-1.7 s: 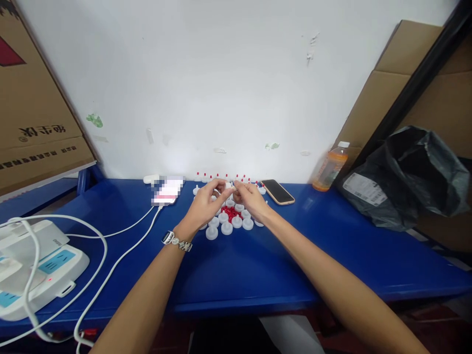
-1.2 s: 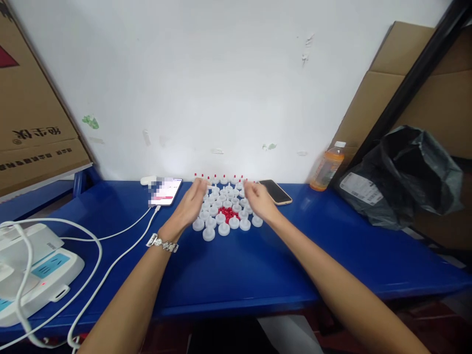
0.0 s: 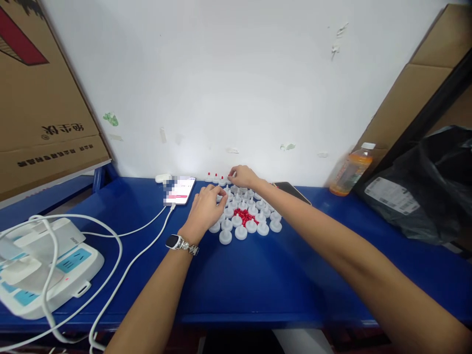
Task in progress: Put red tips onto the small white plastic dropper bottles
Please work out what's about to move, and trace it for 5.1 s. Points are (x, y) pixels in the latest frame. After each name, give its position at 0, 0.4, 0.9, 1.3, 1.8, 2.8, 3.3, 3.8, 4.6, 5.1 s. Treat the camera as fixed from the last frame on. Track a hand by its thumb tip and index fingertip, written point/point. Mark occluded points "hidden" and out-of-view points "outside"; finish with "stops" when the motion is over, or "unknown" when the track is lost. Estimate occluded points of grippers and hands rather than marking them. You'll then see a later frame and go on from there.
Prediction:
white plastic dropper cap: hidden hidden (247, 188) (227, 184) (238, 196) hidden hidden hidden hidden hidden
white plastic dropper cap: (216, 182) (216, 182) (216, 182) (216, 182) (216, 182) (227, 184) (234, 186) (248, 190) (231, 186) (213, 188)
left hand: (226, 196)/(225, 198) (223, 195)/(221, 192) (251, 196)/(249, 182) (237, 185)/(237, 189) (242, 200)/(237, 191) (218, 199)/(218, 200) (237, 193)/(233, 181) (247, 193)/(246, 187) (235, 196)/(229, 184) (214, 199)/(210, 193)
right hand: (229, 179)/(230, 178) (225, 176)/(224, 177) (251, 181)/(253, 198) (266, 177)/(267, 196) (244, 191)/(242, 193) (216, 176)/(218, 174) (239, 183)/(240, 187) (258, 181)/(261, 198) (235, 181)/(236, 185) (214, 182)/(213, 183)

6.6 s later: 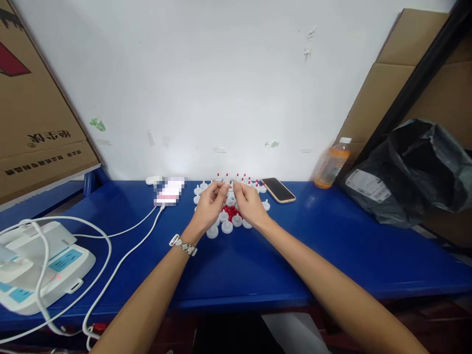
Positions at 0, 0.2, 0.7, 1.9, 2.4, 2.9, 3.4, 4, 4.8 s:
white plastic dropper cap: (223, 187) (223, 186) (229, 186) (202, 198) (192, 218) hidden hidden hidden hidden
white plastic dropper cap: hidden hidden hidden (214, 180) (214, 180) (214, 180) (221, 181) (232, 182) (235, 182)
left hand: (230, 184)/(229, 191) (228, 181)/(223, 198) (226, 184)/(228, 183) (206, 202)/(203, 199) (196, 218)/(194, 216) (206, 205)/(203, 203) (218, 185)/(219, 188) (236, 188)/(236, 178) (230, 173)/(228, 189)
right hand: (233, 181)/(239, 199) (232, 183)/(238, 200) (236, 182)/(244, 193) (222, 197)/(220, 198) (218, 201)/(216, 203) (224, 186)/(223, 188) (216, 174)/(215, 171) (239, 176)/(241, 181) (247, 177)/(249, 194)

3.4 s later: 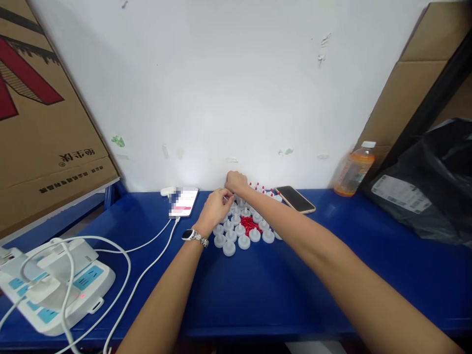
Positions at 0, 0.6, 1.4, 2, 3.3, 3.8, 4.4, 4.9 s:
white plastic dropper cap: (238, 193) (250, 195) (253, 195) (263, 199) hidden hidden hidden hidden
white plastic dropper cap: hidden hidden hidden hidden (270, 194) (259, 196) (248, 198) (278, 192)
left hand: (233, 197)/(234, 200) (254, 201)/(253, 190) (248, 186)/(245, 202) (270, 205)/(262, 197) (267, 197)/(269, 195) (265, 204)/(263, 190) (255, 201)/(252, 194) (269, 199)/(264, 192)
right hand: (230, 184)/(228, 181) (256, 188)/(258, 193) (266, 189)/(269, 207) (269, 197)/(269, 197) (273, 190)/(273, 191) (265, 189)/(265, 203) (253, 209)/(252, 214) (281, 188)/(279, 189)

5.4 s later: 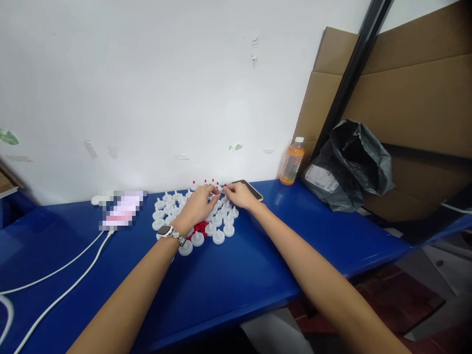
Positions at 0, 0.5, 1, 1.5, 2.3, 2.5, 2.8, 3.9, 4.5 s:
white plastic dropper cap: hidden (224, 189) (198, 197) (190, 198) (207, 201) (207, 203) hidden hidden hidden
white plastic dropper cap: hidden hidden hidden hidden hidden hidden (216, 189) (196, 198) (185, 199)
left hand: (220, 195)/(220, 196) (216, 194)/(217, 190) (202, 205)/(202, 192) (192, 201)/(192, 195) (196, 205)/(205, 204) (197, 204)/(205, 203) (200, 199)/(205, 201) (201, 202)/(201, 200) (190, 201)/(191, 194)
right hand: (225, 189)/(224, 195) (228, 186)/(228, 187) (202, 189)/(208, 205) (198, 208)/(204, 215) (210, 196)/(209, 199) (209, 197)/(209, 200) (216, 188)/(216, 187) (201, 189)/(208, 206) (189, 216)/(200, 219)

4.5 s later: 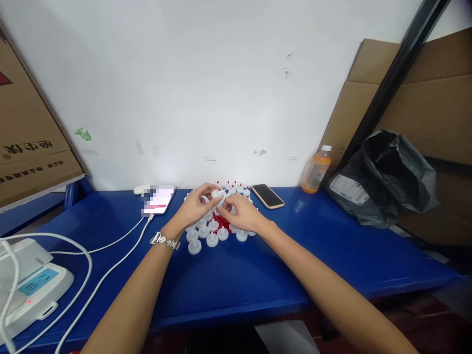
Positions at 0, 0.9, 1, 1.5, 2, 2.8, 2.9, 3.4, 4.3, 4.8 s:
white plastic dropper cap: (217, 195) (243, 196) hidden hidden hidden hidden hidden hidden hidden hidden
white plastic dropper cap: hidden hidden hidden (244, 186) (226, 192) (209, 191) (215, 198) (244, 184) hidden hidden
white plastic dropper cap: hidden hidden hidden hidden hidden hidden hidden hidden (238, 189) (230, 193)
left hand: (222, 197)/(221, 191) (240, 196)/(238, 198) (240, 196)/(238, 199) (238, 186)/(237, 189) (230, 200)/(225, 185) (215, 192)/(215, 193) (224, 202)/(222, 195) (243, 191)/(235, 184) (235, 193)/(233, 196) (235, 198)/(233, 188)
right hand: (219, 210)/(228, 214) (245, 192)/(244, 193) (245, 189)/(245, 190) (246, 183)/(246, 184) (226, 186)/(232, 198) (227, 199)/(233, 206) (224, 205)/(226, 204) (250, 181)/(252, 182) (240, 186)/(241, 185) (234, 185)/(237, 198)

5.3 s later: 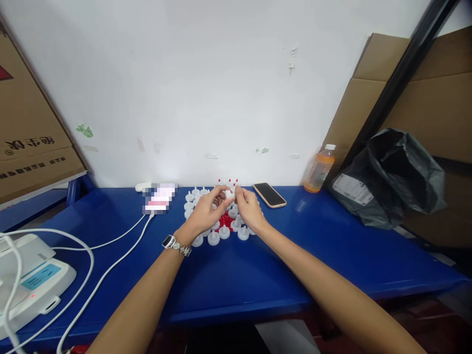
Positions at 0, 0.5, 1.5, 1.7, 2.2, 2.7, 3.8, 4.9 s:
white plastic dropper cap: (229, 195) (215, 193) hidden hidden hidden hidden hidden hidden
white plastic dropper cap: hidden hidden (237, 185) (236, 185) (228, 183) (226, 195) (226, 195) hidden
left hand: (233, 199)/(233, 193) (218, 195)/(217, 191) (231, 194)/(229, 196) (231, 193)/(230, 196) (230, 195)/(225, 183) (230, 198)/(230, 191) (229, 197)/(226, 192) (230, 189)/(226, 198)
right hand: (234, 186)/(238, 203) (227, 203)/(231, 208) (243, 190)/(241, 189) (236, 187)/(238, 184) (232, 177)/(234, 183) (231, 186)/(235, 203) (232, 191)/(230, 193) (236, 179)/(236, 180)

